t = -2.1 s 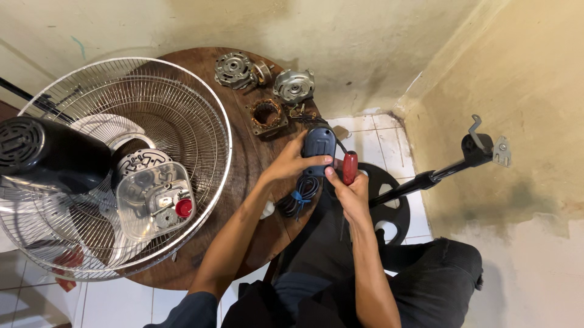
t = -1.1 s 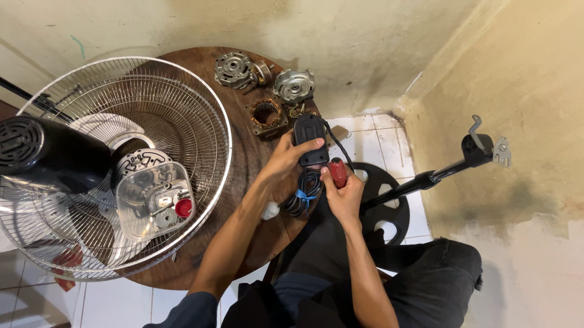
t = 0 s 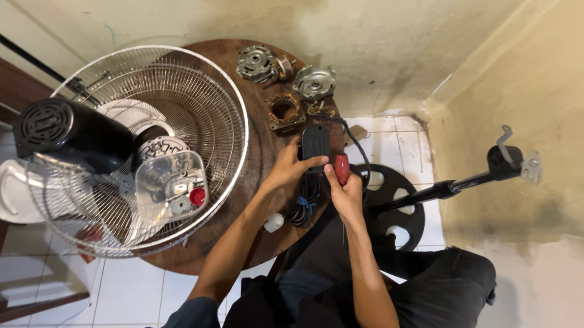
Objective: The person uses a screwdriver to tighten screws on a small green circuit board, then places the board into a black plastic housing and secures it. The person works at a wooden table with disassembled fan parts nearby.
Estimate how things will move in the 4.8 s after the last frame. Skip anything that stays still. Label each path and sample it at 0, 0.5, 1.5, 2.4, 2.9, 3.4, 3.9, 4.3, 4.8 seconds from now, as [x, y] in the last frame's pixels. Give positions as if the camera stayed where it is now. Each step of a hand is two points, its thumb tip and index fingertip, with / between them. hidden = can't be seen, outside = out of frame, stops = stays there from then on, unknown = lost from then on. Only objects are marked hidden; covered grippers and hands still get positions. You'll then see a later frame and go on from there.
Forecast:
black plastic switch housing: [316, 148] [296, 155] [300, 158] [297, 159] [296, 156] [293, 148] [273, 156] [258, 174] [280, 172]
red-handled screwdriver: [342, 178] [324, 176] [323, 174] [318, 169] [317, 166] [293, 170] [288, 168] [270, 172] [224, 183]
bundled black power cord with white plug: [304, 202] [296, 209] [279, 211] stops
left hand: [323, 162]/[309, 144] [291, 162]/[291, 151] [289, 157]/[296, 147] [287, 158]/[294, 150] [290, 157]/[294, 150] [286, 163]/[292, 152] [272, 178]/[272, 165] [264, 192]/[259, 177] [266, 185]/[264, 174]
right hand: [328, 167]/[332, 184] [308, 170]/[318, 188] [306, 169]/[320, 182] [304, 169]/[313, 161] [302, 166]/[313, 154] [277, 166]/[288, 163] [277, 172]/[285, 166] [256, 175]/[266, 169] [198, 193]/[228, 188]

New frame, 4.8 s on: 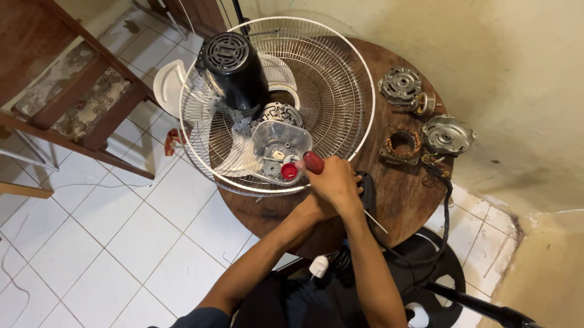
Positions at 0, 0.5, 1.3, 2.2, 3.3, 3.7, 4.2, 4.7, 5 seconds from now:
black plastic switch housing: [366, 190] [364, 193] [381, 203] [373, 202] stops
red-handled screwdriver: [321, 169] [330, 160] [467, 252] [449, 234] [421, 201] [423, 228] [413, 227] [438, 231] [447, 232]
clear plastic parts container: [281, 153] [296, 142] [439, 201] [420, 205] stops
left hand: [346, 193]/[350, 182] [342, 197]/[350, 188] [370, 205]/[390, 181] [374, 201]/[382, 180] [365, 196]/[381, 180] [367, 197]/[386, 179] stops
right hand: [298, 164]/[320, 176] [319, 158]/[326, 156] [451, 241]/[446, 240] [443, 222]/[444, 224] [423, 211]/[424, 198] [418, 233]/[424, 225] [408, 230]/[413, 222] [430, 232]/[444, 216] [440, 237]/[466, 224]

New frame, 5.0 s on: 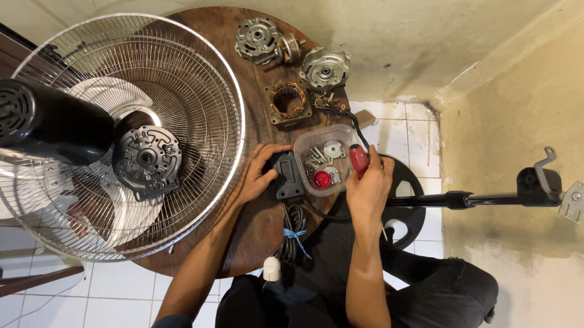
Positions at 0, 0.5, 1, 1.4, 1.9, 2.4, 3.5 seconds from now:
red-handled screwdriver: [360, 164] [319, 169] [310, 157] [316, 156] [317, 156] [316, 159] [339, 178]
right hand: [358, 172]/[371, 147] [322, 178]/[319, 167] [309, 171]/[307, 154] [308, 170]/[310, 153] [316, 166]/[311, 154] [306, 170]/[313, 155] [315, 184]/[315, 177]

